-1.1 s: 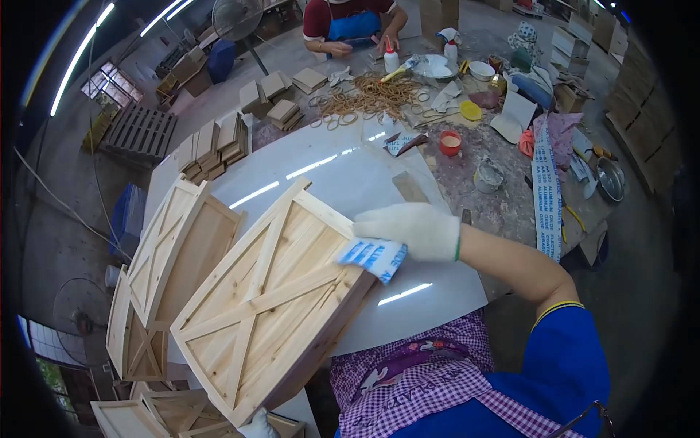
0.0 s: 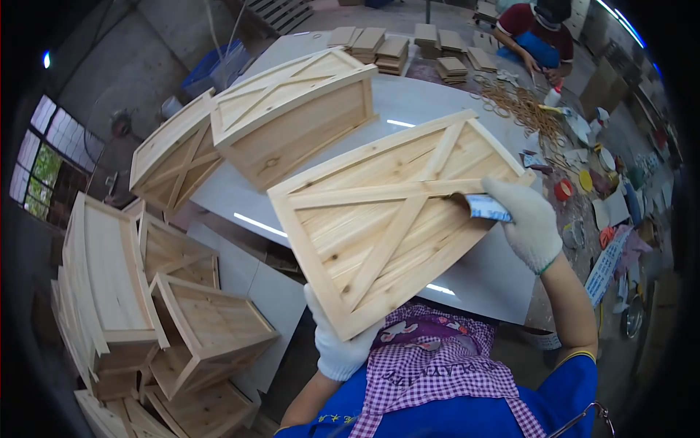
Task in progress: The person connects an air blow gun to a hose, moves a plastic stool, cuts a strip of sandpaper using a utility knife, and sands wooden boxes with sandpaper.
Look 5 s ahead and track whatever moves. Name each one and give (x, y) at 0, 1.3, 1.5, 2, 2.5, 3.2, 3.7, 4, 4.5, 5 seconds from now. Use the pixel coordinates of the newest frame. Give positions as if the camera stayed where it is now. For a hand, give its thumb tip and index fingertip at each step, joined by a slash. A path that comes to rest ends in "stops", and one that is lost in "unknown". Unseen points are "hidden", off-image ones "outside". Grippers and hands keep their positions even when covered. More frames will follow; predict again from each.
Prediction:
wooden box with X brace: (396, 219) (397, 203) (389, 215) (400, 209) (397, 209) (434, 200) (436, 197) (437, 202) (440, 199) (451, 184)
sandpaper piece with blue-printed backing: (485, 207) (284, 358) (383, 257) (516, 182) (466, 245) (541, 161) (541, 164) (527, 160) (517, 187) (541, 144)
left hand: (383, 318)/(327, 284) (386, 306)/(332, 269) (368, 320)/(302, 281) (348, 321)/(288, 273) (319, 300)/(263, 253) (416, 218)/(421, 164) (417, 218)/(423, 167) (414, 217)/(422, 168) (417, 217)/(424, 166) (447, 224)/(435, 154)
right hand: (497, 219)/(485, 196) (314, 353)/(285, 341) (410, 255)/(389, 245) (523, 185)/(506, 169) (492, 250)/(468, 226) (528, 174)/(522, 161) (529, 175)/(519, 161) (520, 175)/(510, 162) (510, 170)/(502, 186) (547, 154)/(539, 130)

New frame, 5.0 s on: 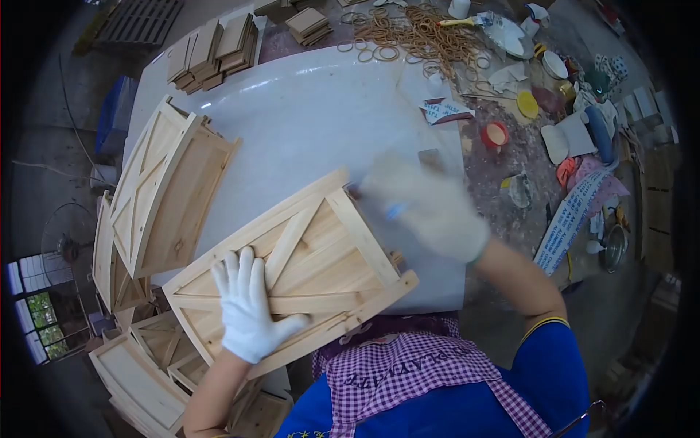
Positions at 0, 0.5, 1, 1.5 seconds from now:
wooden box with X brace: (290, 276) (283, 289) (281, 294) (264, 305)
sandpaper piece with blue-printed backing: (385, 203) (414, 270) (413, 412) (405, 232)
left hand: (299, 319)/(256, 261) (316, 314)/(262, 260) (316, 315)/(257, 261) (316, 323)/(251, 267)
right hand: (403, 210)/(379, 179) (434, 269)/(404, 263) (440, 377)/(413, 376) (396, 227)/(380, 206)

